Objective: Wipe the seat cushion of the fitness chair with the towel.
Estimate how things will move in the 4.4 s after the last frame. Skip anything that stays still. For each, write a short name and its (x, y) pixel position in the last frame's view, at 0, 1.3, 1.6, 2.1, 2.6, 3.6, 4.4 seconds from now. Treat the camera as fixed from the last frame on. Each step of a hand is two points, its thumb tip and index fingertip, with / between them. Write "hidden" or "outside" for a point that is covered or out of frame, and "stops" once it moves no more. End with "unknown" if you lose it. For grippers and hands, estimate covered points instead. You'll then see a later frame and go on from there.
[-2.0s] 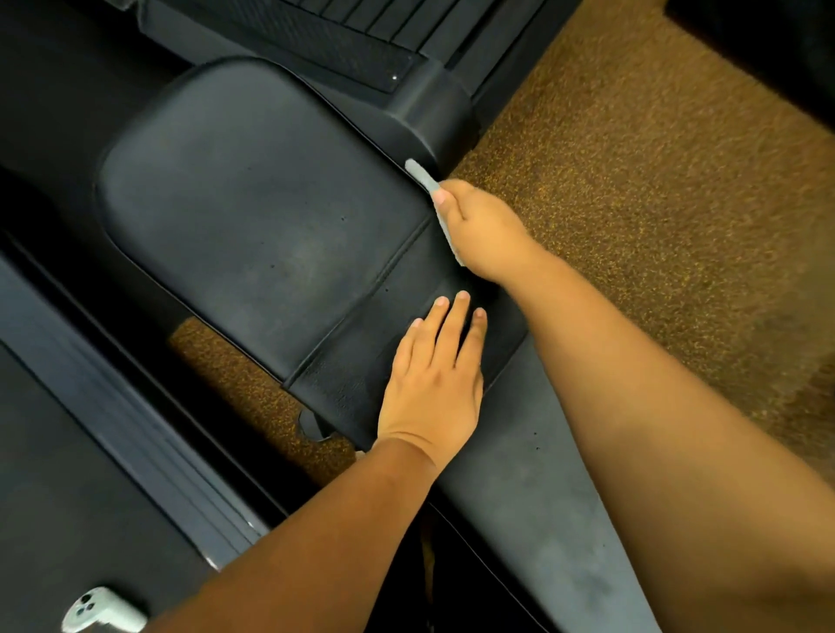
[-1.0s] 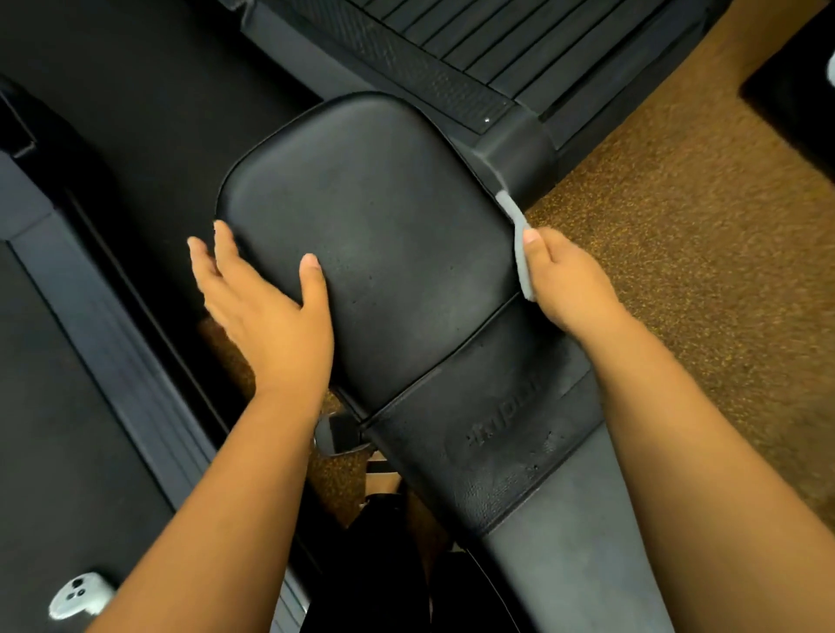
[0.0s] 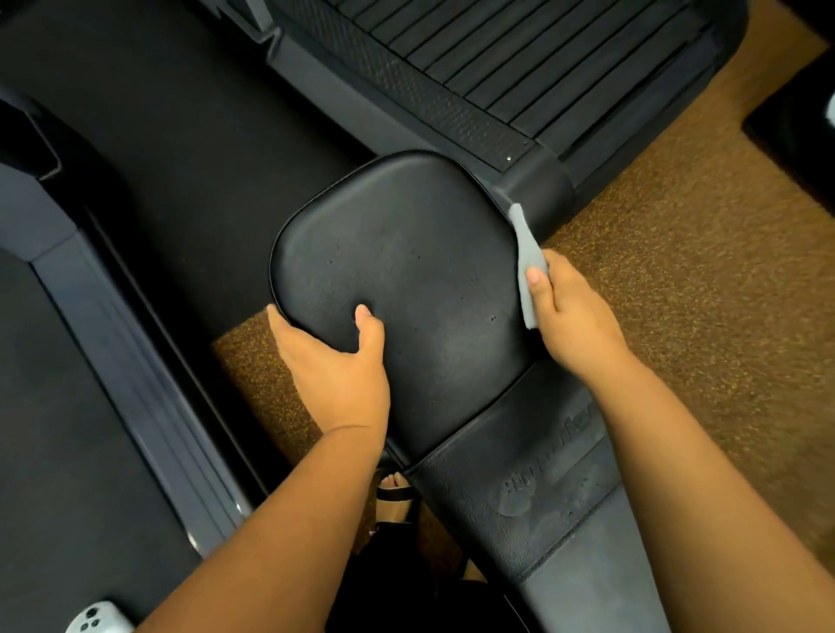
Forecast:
light grey towel: (530, 264) (404, 154) (347, 181) (388, 180) (417, 196) (443, 263) (489, 316)
left hand: (363, 303)/(270, 298) (366, 309)/(280, 297) (365, 309)/(279, 297) (366, 311)/(280, 298) (364, 311)/(278, 302) (358, 311)/(271, 308) (326, 369)/(308, 337)
right hand: (530, 265)/(525, 261) (404, 151)/(398, 148) (327, 200)/(318, 171) (376, 132)/(388, 127) (382, 187)/(400, 134) (408, 266)/(430, 210) (452, 319)/(476, 264)

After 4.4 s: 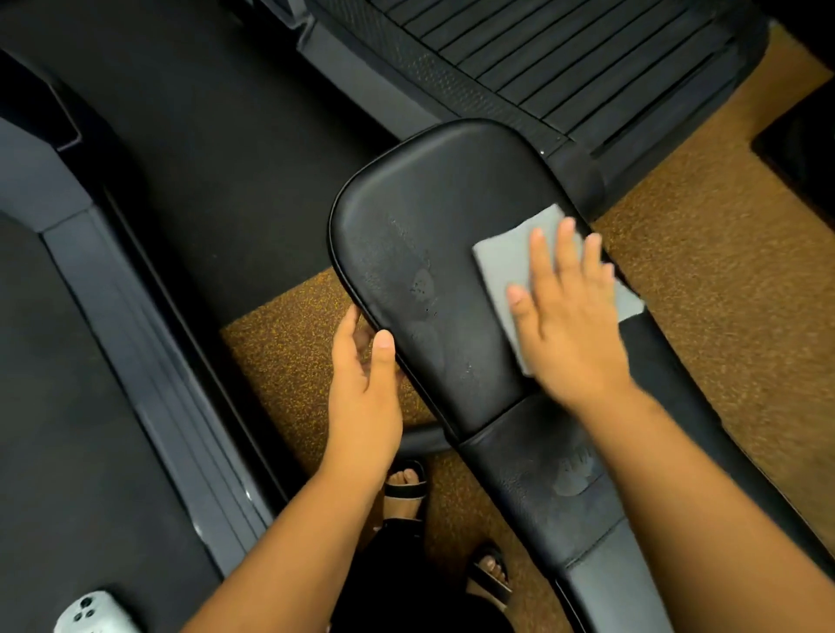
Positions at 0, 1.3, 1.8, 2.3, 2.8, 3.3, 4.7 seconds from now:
light grey towel: (551, 287) (466, 290) (411, 292) (401, 284) (411, 313) (440, 383) (389, 312)
left hand: (382, 333)/(360, 302) (380, 330)/(364, 298) (304, 347)/(320, 328) (452, 283)/(396, 237) (427, 305)/(374, 267) (429, 360)/(369, 338) (368, 300)/(355, 288)
right hand: (513, 288)/(537, 235) (427, 311)/(450, 245) (364, 325)/(383, 253) (516, 340)/(555, 301) stops

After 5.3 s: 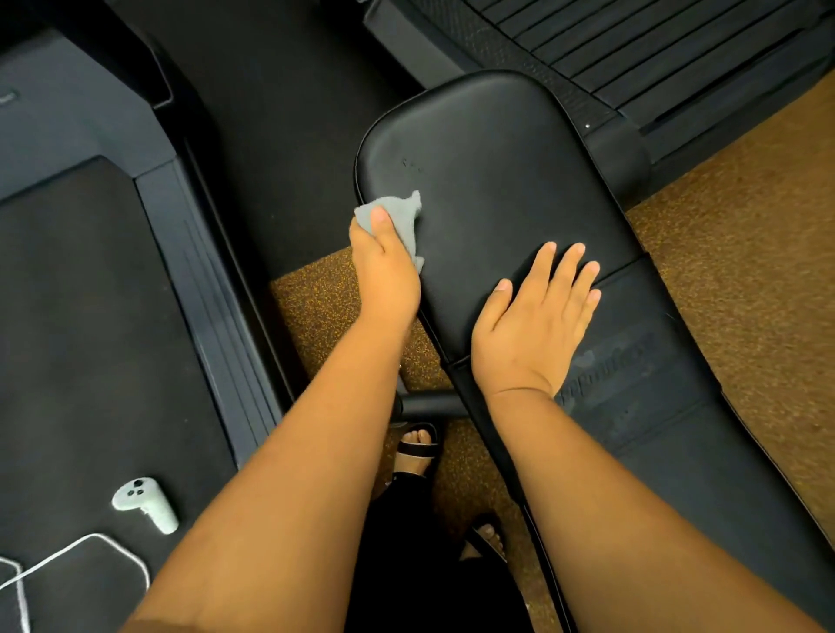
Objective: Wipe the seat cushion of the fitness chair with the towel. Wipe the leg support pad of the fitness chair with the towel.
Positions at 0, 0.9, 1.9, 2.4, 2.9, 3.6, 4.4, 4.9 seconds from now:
light grey towel: (394, 224) (412, 138) (466, 263) (500, 163) (477, 178) (471, 105) (412, 201) (545, 204)
left hand: (371, 211)/(370, 207) (416, 129)/(395, 93) (496, 269)/(504, 204) (335, 190)/(342, 174) (353, 210)/(350, 194) (365, 213)/(357, 198) (299, 220)/(310, 207) (425, 213)/(432, 179)
right hand: (510, 285)/(558, 248) (511, 284)/(557, 249) (580, 276)/(593, 240) (445, 168)/(469, 115) (435, 182)/(438, 130) (417, 73)/(443, 88) (360, 229)/(358, 175) (499, 195)/(531, 150)

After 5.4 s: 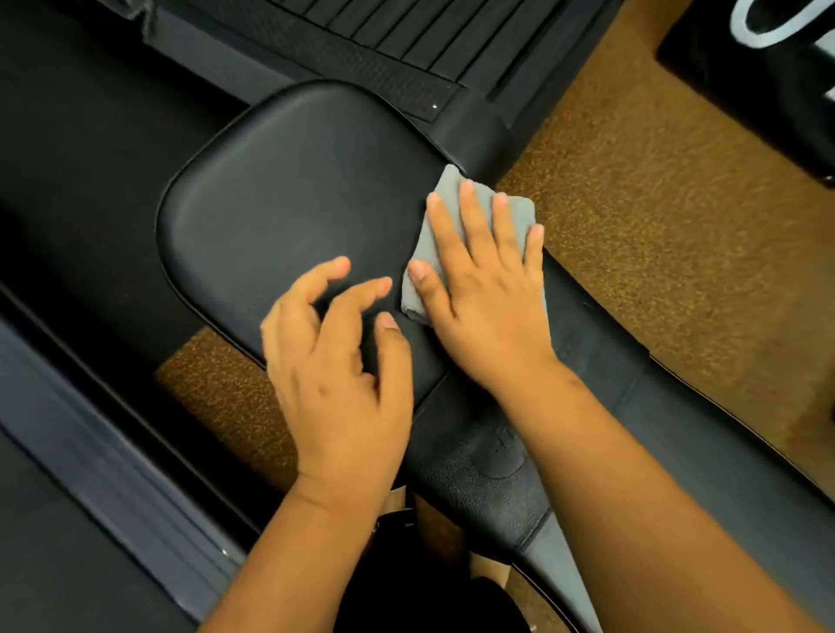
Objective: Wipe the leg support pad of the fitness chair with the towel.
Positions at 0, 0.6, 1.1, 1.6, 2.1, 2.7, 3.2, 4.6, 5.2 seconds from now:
light grey towel: (476, 256) (546, 313) (587, 366) (598, 375) (577, 331) (554, 323) (567, 394) (544, 450) (569, 454)
left hand: (380, 316)/(382, 284) (477, 288)/(480, 274) (505, 318)/(501, 302) (505, 326)/(504, 300) (497, 326)/(498, 302) (501, 330)/(506, 306) (497, 320)/(496, 300) (479, 310)/(483, 314) (470, 322)/(489, 343)
right hand: (421, 263)/(440, 201) (494, 311)/(510, 253) (543, 367)/(555, 308) (550, 374)/(563, 312) (542, 323)/(567, 253) (537, 320)/(557, 250) (534, 402)/(546, 329) (506, 458)/(521, 392) (538, 467)/(548, 393)

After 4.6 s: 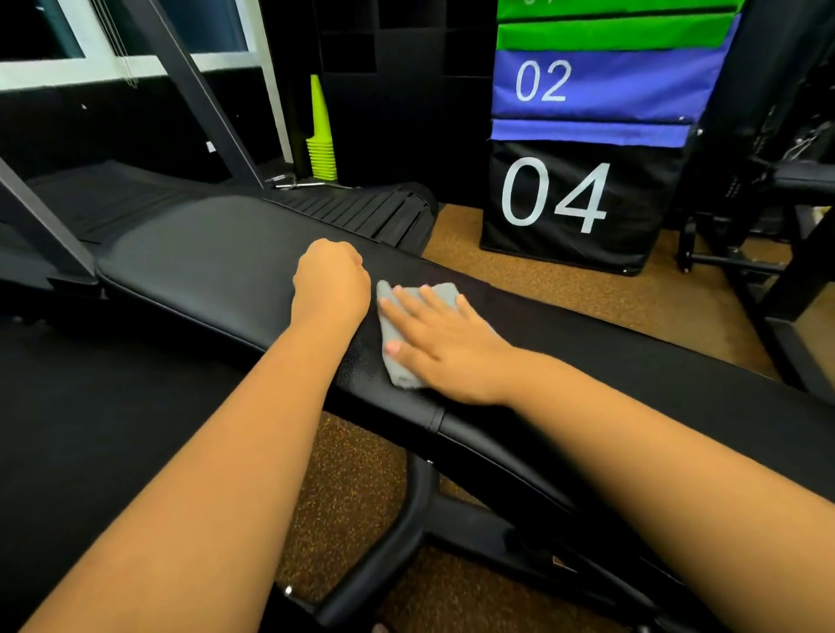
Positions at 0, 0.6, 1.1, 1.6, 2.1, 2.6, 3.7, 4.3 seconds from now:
light grey towel: (425, 333) (446, 328) (445, 398) (482, 419) (398, 386) (356, 369) (338, 347) (337, 350)
left hand: (344, 264)/(353, 275) (340, 270)/(359, 283) (337, 273)/(352, 288) (295, 302)/(305, 295) (236, 336)/(245, 325) (232, 337)/(242, 321) (237, 336)/(242, 316) (234, 329)/(244, 314)
right hand: (394, 339)/(387, 292) (420, 335)/(410, 292) (403, 422)/(393, 349) (431, 451)/(434, 372) (354, 416)/(359, 344) (309, 391)/(306, 320) (276, 373)/(282, 294) (281, 368)/(277, 297)

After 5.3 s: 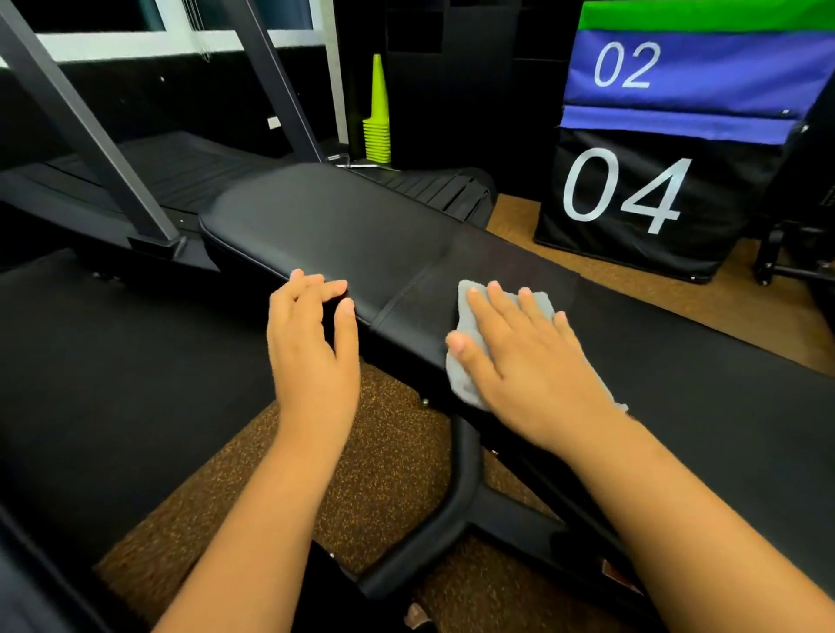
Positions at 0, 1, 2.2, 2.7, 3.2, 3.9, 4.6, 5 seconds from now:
light grey towel: (515, 347) (477, 353) (469, 297) (497, 271) (482, 273) (573, 318) (651, 437) (608, 417)
left hand: (346, 300)/(337, 277) (346, 301)/(345, 322) (344, 297)/(329, 318) (347, 306)/(320, 323) (346, 299)/(321, 324) (396, 313)/(366, 287) (527, 328)/(523, 335) (527, 327)/(522, 329)
right hand: (457, 336)/(473, 286) (416, 363)/(434, 306) (426, 293)/(429, 249) (464, 264)/(462, 234) (451, 266)/(451, 235) (539, 313)/(542, 277) (597, 441)/(603, 357) (543, 421)/(561, 344)

